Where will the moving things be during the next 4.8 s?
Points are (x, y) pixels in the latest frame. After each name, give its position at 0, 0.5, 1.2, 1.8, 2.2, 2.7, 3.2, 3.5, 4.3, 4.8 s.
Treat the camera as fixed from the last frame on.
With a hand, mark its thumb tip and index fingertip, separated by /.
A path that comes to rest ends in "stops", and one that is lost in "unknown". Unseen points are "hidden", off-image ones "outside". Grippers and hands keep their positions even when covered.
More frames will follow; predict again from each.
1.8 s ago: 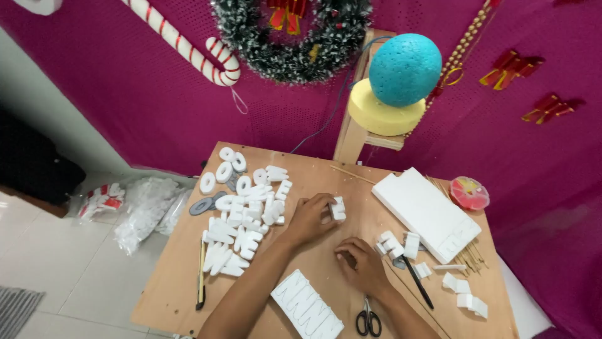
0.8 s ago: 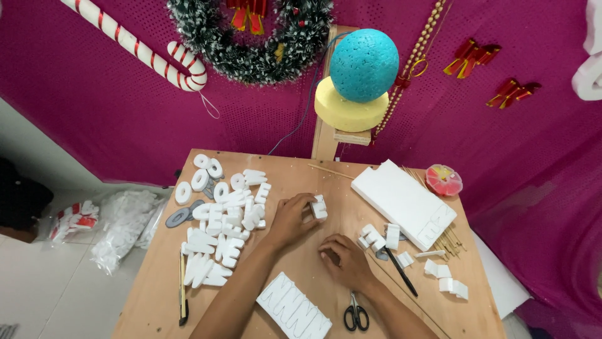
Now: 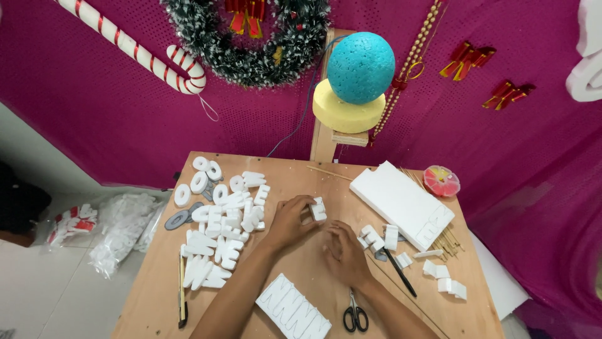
right hand: (326, 247)/(326, 230) (330, 239)/(332, 214) (329, 238)/(324, 220) stops

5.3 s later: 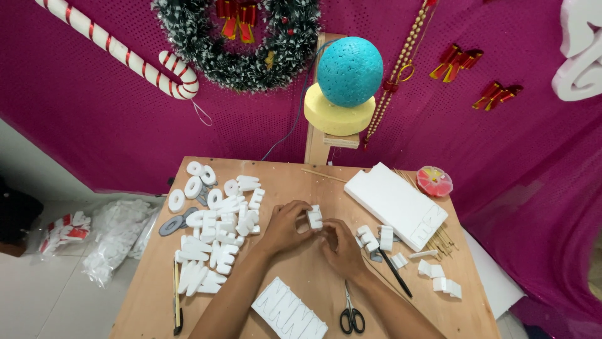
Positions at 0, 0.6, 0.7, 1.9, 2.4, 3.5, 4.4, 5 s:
right hand: (324, 239)/(320, 225) (324, 249)/(329, 251) (323, 249)/(327, 252) (314, 258)/(323, 264) stops

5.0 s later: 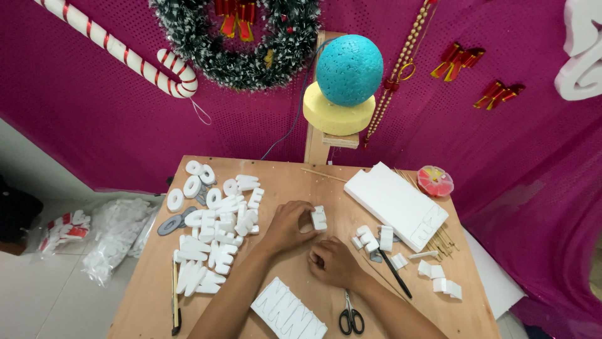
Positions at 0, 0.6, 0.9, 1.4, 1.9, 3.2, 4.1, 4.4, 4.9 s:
right hand: (313, 258)/(320, 263) (312, 257)/(321, 263) (312, 259)/(320, 263) (312, 258)/(320, 263) (313, 259)/(320, 263) (312, 259)/(320, 263) (319, 248)/(328, 252) (320, 238)/(324, 222) (321, 242)/(324, 221)

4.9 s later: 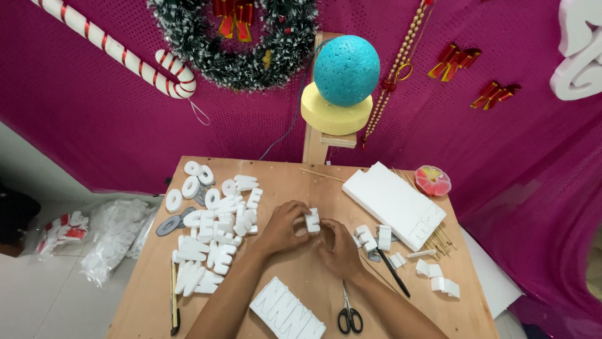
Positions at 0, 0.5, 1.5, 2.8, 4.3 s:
left hand: (313, 234)/(311, 217) (313, 237)/(310, 220) (315, 239)/(310, 223) (314, 240)/(312, 221) (312, 239)/(304, 228)

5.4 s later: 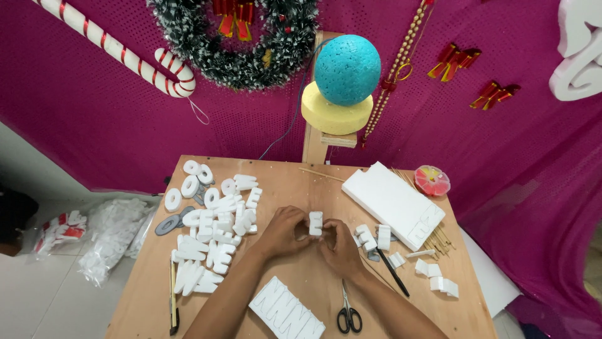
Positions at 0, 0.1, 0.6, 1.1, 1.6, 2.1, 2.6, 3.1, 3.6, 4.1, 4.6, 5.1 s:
white foam letter E: (316, 223) (316, 223) (316, 223) (317, 223) (317, 223) (318, 224) (318, 224) (319, 224) (320, 225) (321, 228) (323, 237) (319, 241)
left hand: (314, 239)/(306, 228) (314, 239)/(306, 229) (314, 239)/(306, 228) (313, 239)/(308, 228) (313, 241)/(309, 228) (314, 240)/(309, 228) (314, 240)/(310, 228) (314, 239)/(310, 227) (315, 240)/(311, 228) (318, 242)/(314, 232) (319, 252)/(315, 237) (313, 249)/(309, 245)
right hand: (323, 239)/(325, 227) (323, 238)/(325, 227) (323, 238)/(325, 226) (322, 237)/(325, 226) (323, 238)/(325, 226) (323, 238)/(326, 227) (323, 240)/(326, 228) (324, 239)/(328, 228) (325, 240)/(328, 228) (331, 243)/(330, 229) (332, 245)/(336, 238) (326, 246)/(331, 243)

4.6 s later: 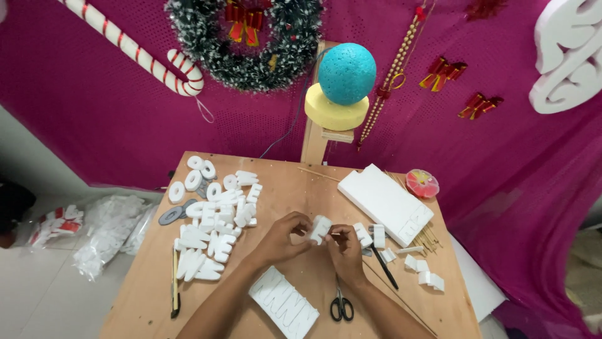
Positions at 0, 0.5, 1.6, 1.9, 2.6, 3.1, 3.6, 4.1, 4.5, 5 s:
white foam letter E: (320, 229) (316, 233) (309, 230) (307, 229) (300, 223) (296, 215) (300, 205) stops
small white foam offcut: hidden hidden (333, 226) (334, 223) (352, 222) stops
left hand: (315, 242)/(312, 229) (310, 240)/(306, 237) (305, 239)/(299, 232) (303, 237)/(298, 230) (290, 228)/(294, 219) (302, 221)/(294, 205) (302, 213)/(299, 199) (309, 210)/(304, 197) stops
right hand: (328, 237)/(332, 231) (323, 238)/(327, 236) (338, 228)/(337, 221) (335, 233)/(332, 225) (327, 238)/(324, 232) (316, 246)/(311, 242) (316, 247)/(310, 244) stops

